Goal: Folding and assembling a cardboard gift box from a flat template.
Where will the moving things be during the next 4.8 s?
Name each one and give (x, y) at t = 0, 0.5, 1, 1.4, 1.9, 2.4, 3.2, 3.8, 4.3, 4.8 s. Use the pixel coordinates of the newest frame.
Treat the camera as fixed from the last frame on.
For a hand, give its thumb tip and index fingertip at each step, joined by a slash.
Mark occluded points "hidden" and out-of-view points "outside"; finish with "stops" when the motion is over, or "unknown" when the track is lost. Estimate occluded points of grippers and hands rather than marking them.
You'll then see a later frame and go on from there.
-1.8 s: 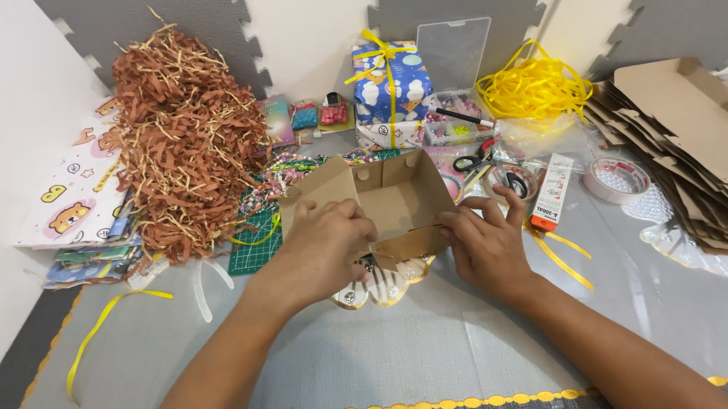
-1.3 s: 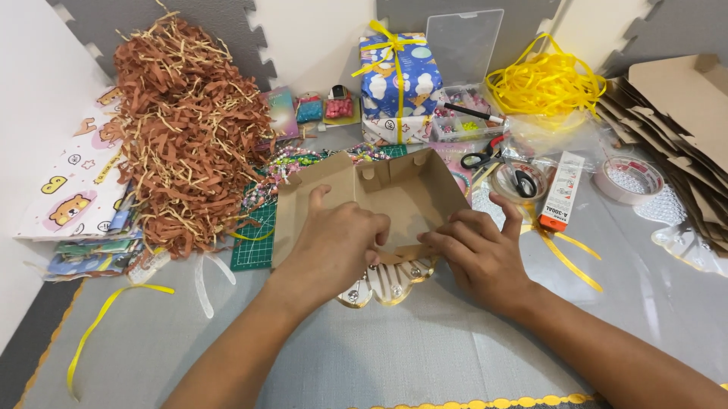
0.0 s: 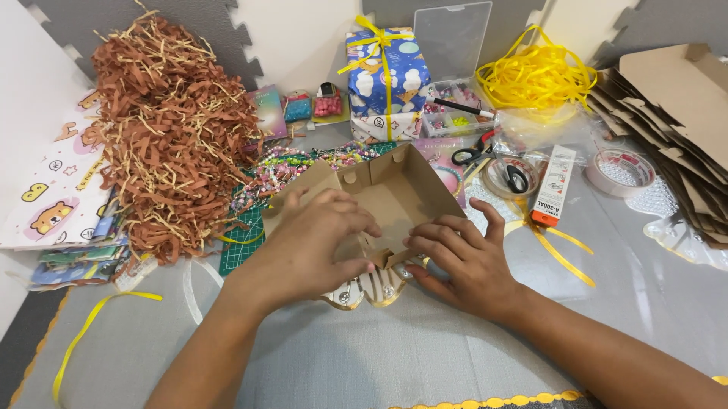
left hand: (366, 269)/(373, 243) (388, 252)/(389, 256) (390, 252)/(389, 259) (396, 251)/(396, 254) (399, 259)/(399, 259) (389, 253)/(391, 254) (387, 251)/(386, 255) (399, 280)/(396, 257) (392, 264)/(397, 263) (411, 268)/(409, 258)
right hand: (403, 261)/(404, 241) (410, 251)/(415, 257) (415, 247)/(430, 268) (414, 246)/(432, 267) (416, 246)/(431, 273) (414, 258)/(417, 259) (411, 254)/(418, 259) (411, 250)/(413, 246) (398, 268)/(408, 263) (411, 250)/(421, 251)

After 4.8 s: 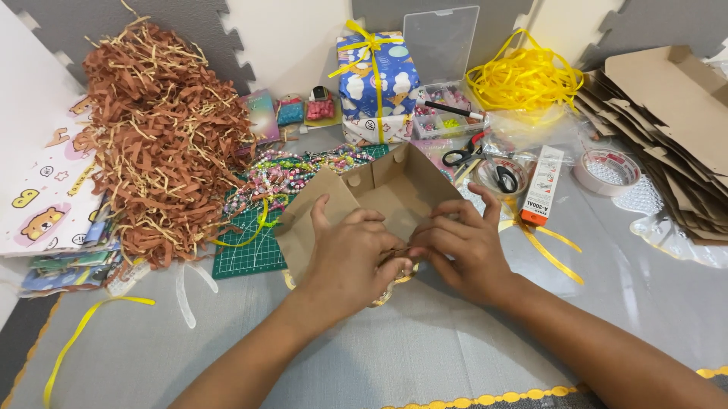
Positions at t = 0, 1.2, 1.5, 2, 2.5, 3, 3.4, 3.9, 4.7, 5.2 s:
brown cardboard box: (370, 211) (378, 231) (361, 239) (397, 222) (383, 248) (390, 224) (391, 211) (394, 216) (396, 237) (386, 240)
left hand: (404, 266)/(403, 256) (316, 226)/(319, 194) (306, 186)/(269, 155) (394, 273)/(404, 250) (305, 210)/(328, 226) (334, 207)/(327, 174) (346, 205)/(329, 159) (337, 204)/(340, 183) (345, 205)/(338, 169) (312, 223)/(328, 180)
right hand: (404, 247)/(414, 248) (442, 220)/(433, 213) (411, 252)/(410, 247) (418, 267)/(420, 247) (446, 210)/(450, 182) (445, 223)/(447, 174) (441, 229)/(443, 181) (449, 202)/(442, 201) (441, 189)/(427, 169) (448, 189)/(404, 155)

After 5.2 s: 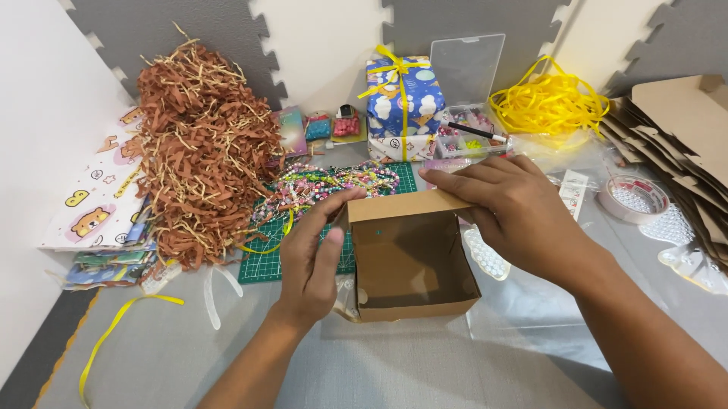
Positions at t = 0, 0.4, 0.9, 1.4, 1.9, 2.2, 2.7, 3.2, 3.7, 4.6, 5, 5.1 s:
brown cardboard box: (409, 252) (411, 256) (407, 256) (403, 266) (419, 302) (406, 297) (396, 276) (396, 265) (406, 242) (397, 222) (401, 228) (399, 229)
left hand: (340, 232)/(356, 192) (345, 230)/(350, 205) (328, 206)/(336, 193) (330, 215)/(331, 215) (396, 256)/(387, 247) (388, 254)/(394, 259) (366, 227)/(364, 236) (357, 222)/(351, 224) (342, 214)/(340, 210) (332, 208)/(344, 223) (318, 197)/(342, 185) (336, 204)/(341, 181)
right hand: (471, 206)/(429, 171) (465, 212)/(440, 167) (469, 179)/(457, 164) (484, 226)/(449, 212) (417, 232)/(408, 234) (415, 236)/(400, 243) (423, 211)/(429, 215) (455, 204)/(454, 200) (464, 203)/(461, 173) (444, 184)/(450, 177) (453, 185)/(458, 195) (450, 185)/(450, 189)

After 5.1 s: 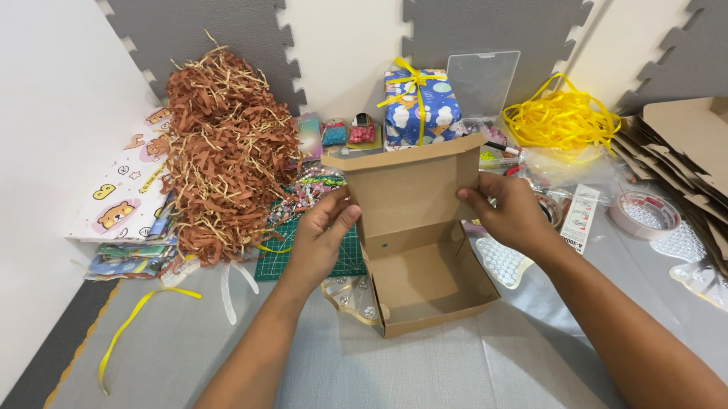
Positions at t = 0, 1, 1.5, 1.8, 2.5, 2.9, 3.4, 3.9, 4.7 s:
brown cardboard box: (415, 235) (390, 212) (395, 229) (403, 233) (393, 232) (399, 229) (407, 233) (415, 240) (396, 255)
left hand: (357, 207)/(362, 186) (330, 193)/(331, 197) (349, 206)/(344, 183) (362, 217)/(361, 235) (356, 213)/(353, 235) (363, 216)/(357, 244) (366, 224)/(353, 249) (376, 227)/(366, 253) (339, 202)/(343, 198)
right hand: (466, 195)/(466, 200) (458, 141)/(474, 125) (430, 202)/(427, 197) (434, 205)/(437, 202) (431, 215)/(433, 215) (434, 187)/(434, 197) (455, 165)/(447, 170) (463, 157)/(455, 158) (441, 178)/(433, 173)

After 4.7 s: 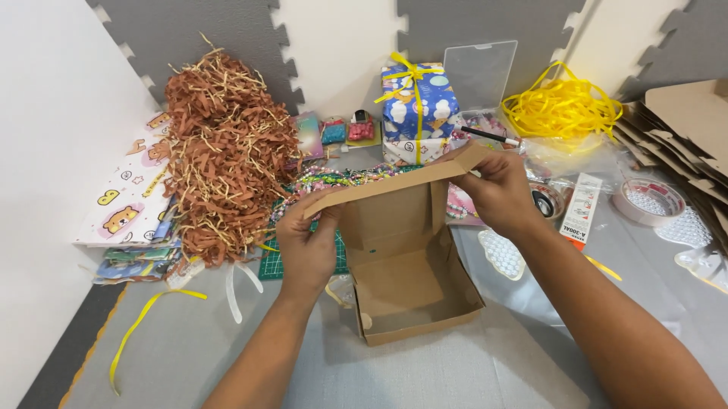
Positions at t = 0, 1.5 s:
right hand: (443, 171)/(435, 166) (438, 197)/(435, 182)

